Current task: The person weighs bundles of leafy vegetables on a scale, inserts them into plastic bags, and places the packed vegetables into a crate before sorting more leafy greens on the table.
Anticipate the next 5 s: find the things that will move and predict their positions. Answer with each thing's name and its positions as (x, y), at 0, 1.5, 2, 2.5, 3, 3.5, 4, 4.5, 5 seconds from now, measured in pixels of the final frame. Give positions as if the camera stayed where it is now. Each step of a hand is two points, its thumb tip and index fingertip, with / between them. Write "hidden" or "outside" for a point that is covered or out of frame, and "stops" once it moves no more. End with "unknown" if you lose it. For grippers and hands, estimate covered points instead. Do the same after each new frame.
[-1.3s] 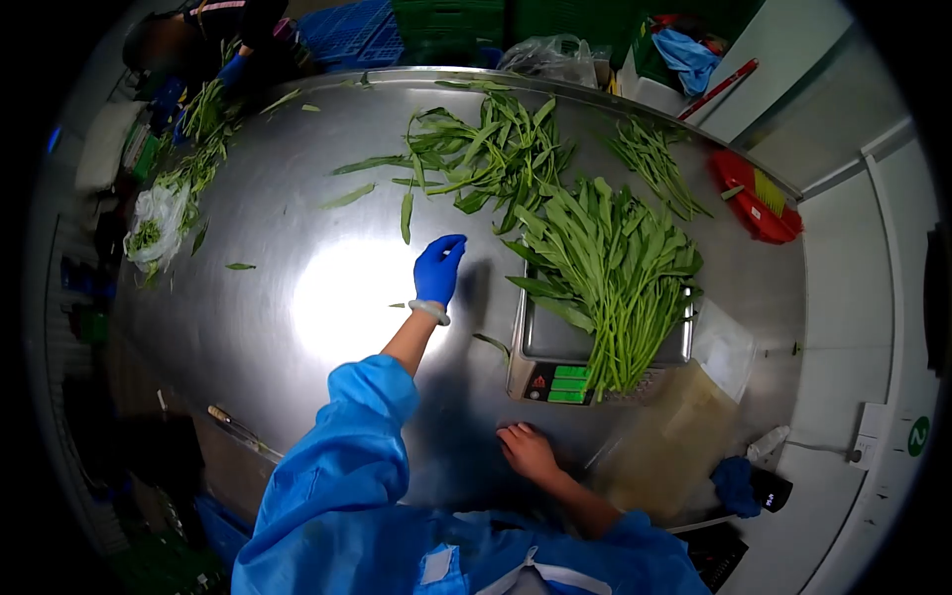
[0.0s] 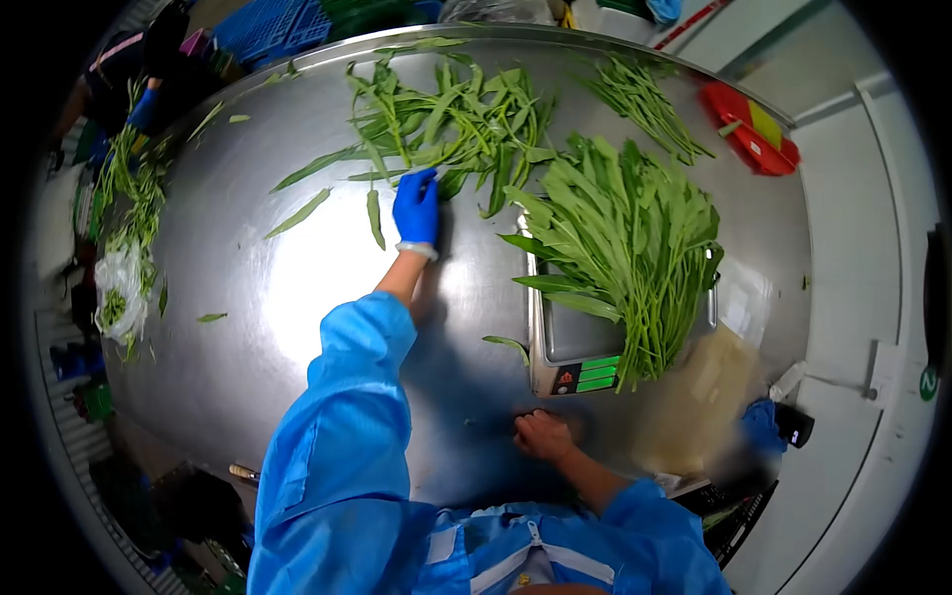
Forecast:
pile of loose leaf scraps: (454, 122) (454, 122) (454, 122) (454, 122) (454, 122) (454, 122) (472, 132) (525, 106) (525, 106)
single leafy stalk: (424, 167) (456, 385) (418, 406) (282, 366) (717, 236) hidden hidden hidden hidden
left hand: (435, 181)/(433, 172) (320, 336)/(350, 340) (400, 421)/(395, 387) (312, 398)/(286, 373) (407, 390)/(407, 371) (319, 325)/(276, 319) (439, 177)/(407, 140) (464, 125)/(458, 106) (547, 259)/(559, 246)
right hand: (519, 433)/(522, 429) (441, 438)/(450, 426) (411, 454)/(424, 450) (350, 387)/(365, 352) (664, 354)/(671, 336) (458, 421)/(458, 398) (459, 415)/(459, 389) (462, 415)/(461, 390) (462, 420)/(460, 397)

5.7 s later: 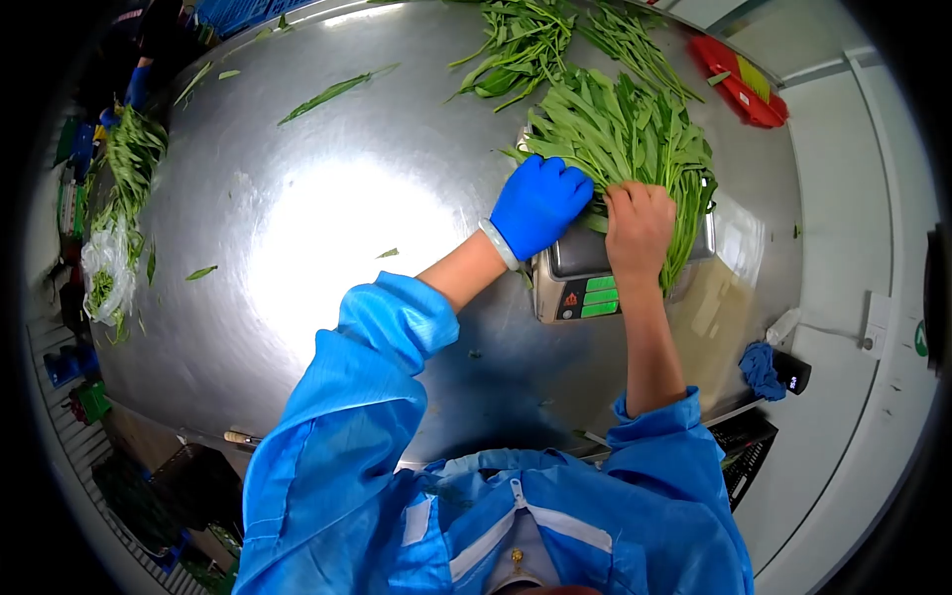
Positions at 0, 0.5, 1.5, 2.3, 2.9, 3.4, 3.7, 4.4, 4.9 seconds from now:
large bundle of leafy greens: (632, 156) (628, 160) (623, 175) stops
yellowish translucent wrapping sheet: (714, 320) (714, 320) (711, 342) (694, 339) stops
single stalk with long leaves: hidden hidden hidden hidden (664, 68) (764, 128) (764, 225) hidden hidden
small curved leaf: (510, 269) (510, 269) (496, 284) hidden hidden hidden hidden hidden hidden
left hand: (571, 196)/(585, 184) (496, 44)/outside (467, 292)/(465, 289) (470, 199)/(449, 173) (502, 284)/(483, 260) (505, 288)/(488, 272) (752, 296)/(747, 273) (695, 250)/(680, 222) (561, 315)/(559, 295)
right hand: (612, 199)/(613, 189) (618, 239)/(634, 211) (670, 373)/(682, 358) (728, 311)/(729, 301) (661, 90)/(665, 82) (764, 193)/(769, 181) (766, 309)/(776, 301) (767, 199)/(768, 175) (719, 310)/(716, 298)

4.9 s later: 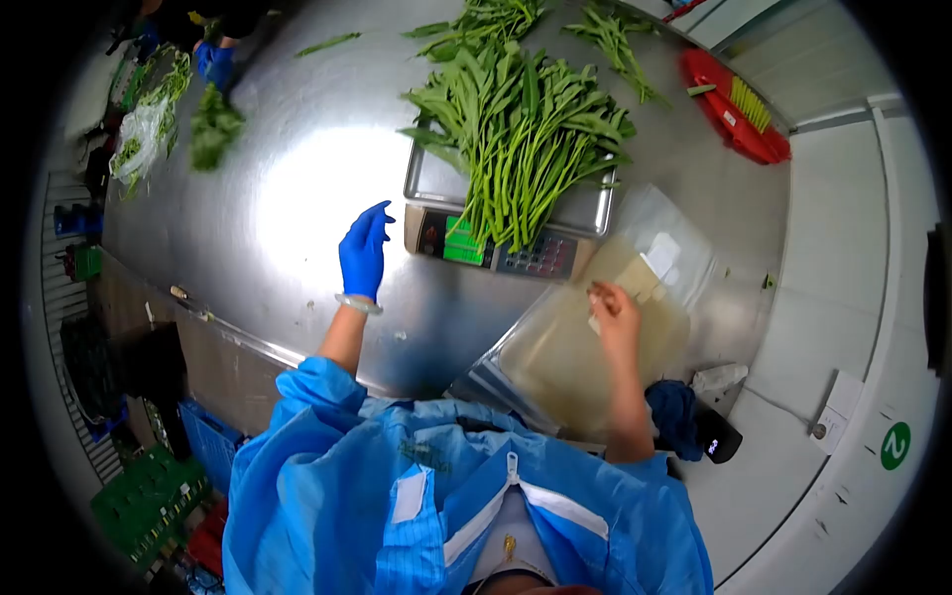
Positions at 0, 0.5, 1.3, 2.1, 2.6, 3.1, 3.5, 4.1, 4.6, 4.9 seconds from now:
large bundle of leafy greens: (518, 137) (517, 143) (622, 329) (625, 343) (587, 386) (576, 384) (585, 405) (531, 510) (520, 513) (522, 507)
clear plastic bag with blue label: hidden hidden (603, 321) (603, 321) (603, 321) (603, 321) (603, 321) (610, 352) (604, 340) (606, 340)
yellowish translucent wrapping sheet: (592, 342) (592, 342) (592, 342) (596, 368) (575, 370) (571, 375) (581, 396) (530, 502) (520, 507) (521, 500)
left hand: (379, 216)/(386, 203) (444, 139)/(447, 150) (598, 359)/(593, 328) (559, 340)/(562, 336) (529, 382)/(549, 357) (520, 388)/(545, 365) (491, 408)/(503, 406) (559, 422)/(559, 421) (538, 421)/(539, 420) (539, 426)/(546, 424)
right hand: (595, 296)/(598, 283) (577, 194)/(573, 192) (604, 375)/(616, 371) (642, 413)/(648, 406) (539, 401)/(541, 397) (535, 397)/(548, 351) (583, 415)/(608, 375) (538, 526)/(533, 502) (531, 525)/(523, 508) (535, 516)/(519, 505)

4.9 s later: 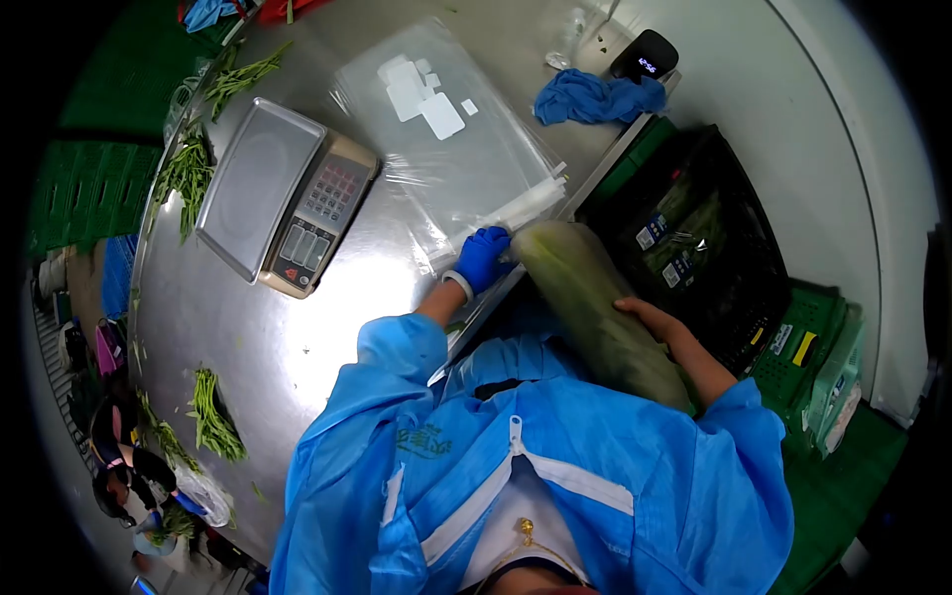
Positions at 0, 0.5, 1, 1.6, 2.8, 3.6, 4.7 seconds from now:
large bundle of leafy greens: (598, 312) (590, 313) (593, 309) (570, 298) (428, 259) (357, 315) (342, 302)
clear plastic bag with blue label: (449, 149) (450, 145) (448, 145) (481, 172) (439, 225) (413, 274) (357, 229)
yellowish translucent wrapping sheet: (595, 309) (587, 309) (591, 305) (574, 296) (446, 198) (505, 205) (426, 55)
left hand: (507, 249)/(507, 240) (501, 245)/(502, 241) (486, 231)/(488, 227) (525, 233)/(529, 224) (367, 298)/(408, 296) (333, 368)/(378, 379) (209, 382)/(252, 352)
right hand: (612, 303)/(602, 314) (604, 306)/(596, 308) (604, 301)/(597, 305) (559, 253)/(544, 266) (493, 242)/(500, 215) (383, 389)/(375, 363) (343, 228)/(335, 202)

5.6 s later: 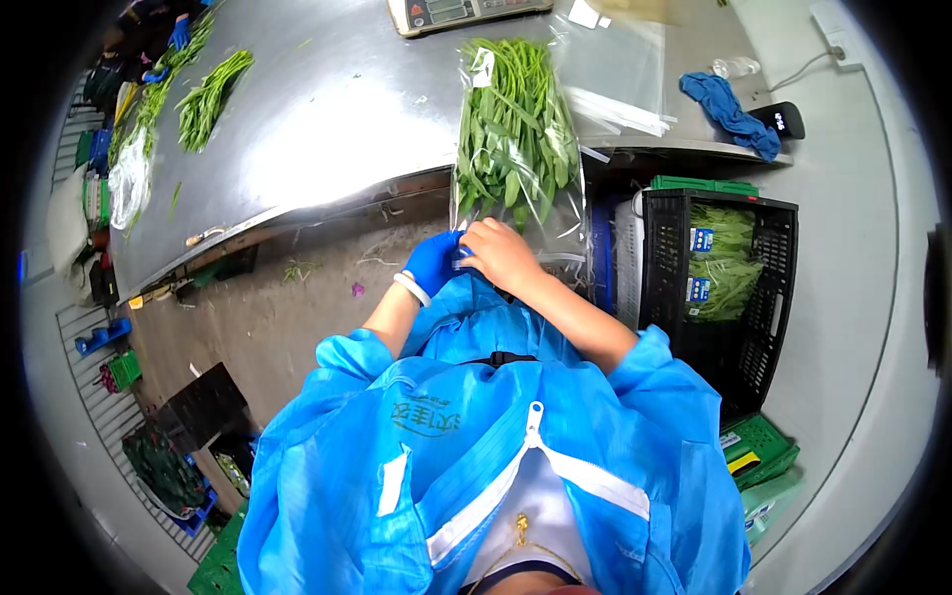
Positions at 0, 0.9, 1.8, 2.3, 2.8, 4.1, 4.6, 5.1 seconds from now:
large bundle of leafy greens: (515, 131) (505, 128) (505, 122) (501, 98) (507, 91) (513, 117) (509, 129) (510, 125)
clear plastic bag with blue label: (518, 156) (509, 148) (509, 138) (505, 117) (510, 111) (515, 136) (511, 151) (512, 146)
left hand: (461, 244)/(473, 241) (466, 245)/(476, 242) (498, 237)/(516, 213) (517, 229)/(537, 205) (474, 79)/(483, 68) (472, 202)/(482, 213) (456, 226)/(467, 233) (456, 230)/(473, 206)
right hand: (468, 258)/(470, 245) (483, 271)/(487, 262) (531, 257)/(526, 223) (499, 122)/(513, 96) (508, 102)/(512, 96) (715, 127)/(700, 114) (578, 244)/(579, 254) (574, 215)/(564, 203)

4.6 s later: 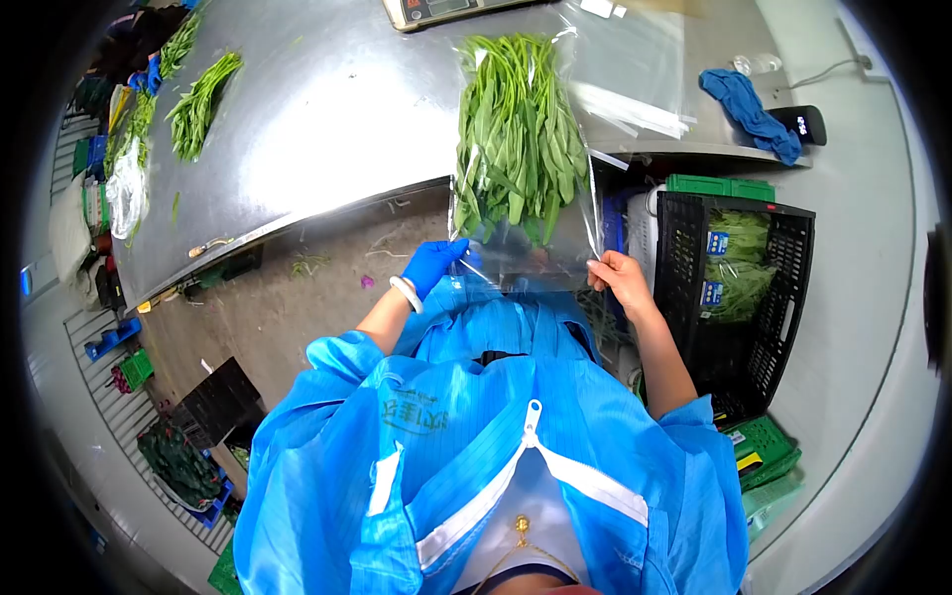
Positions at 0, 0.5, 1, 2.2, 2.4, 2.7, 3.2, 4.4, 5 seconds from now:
large bundle of leafy greens: (519, 137) (520, 134) (511, 134) (584, 32) (677, 72) (741, 150) (757, 355) hidden hidden
clear plastic bag with blue label: (522, 161) (523, 157) (513, 134) (584, 32) (677, 72) (741, 150) (757, 355) hidden hidden
left hand: (465, 242)/(477, 248) (466, 247)/(482, 223) (451, 171)/(458, 197) (515, 67)/(525, 15) (629, 64)/(631, 53) (726, 138)/(724, 121) (715, 195)/(711, 194) (374, 297)/(380, 291) (293, 358)/(299, 354)
right hand: (592, 260)/(592, 270) (589, 232)/(579, 219) (598, 173)/(596, 190) (680, 33)/(672, 19) (791, 110)/(775, 79) (703, 234)/(726, 194) (737, 378)/(739, 366) (434, 239)/(423, 227) (251, 182)/(223, 165)

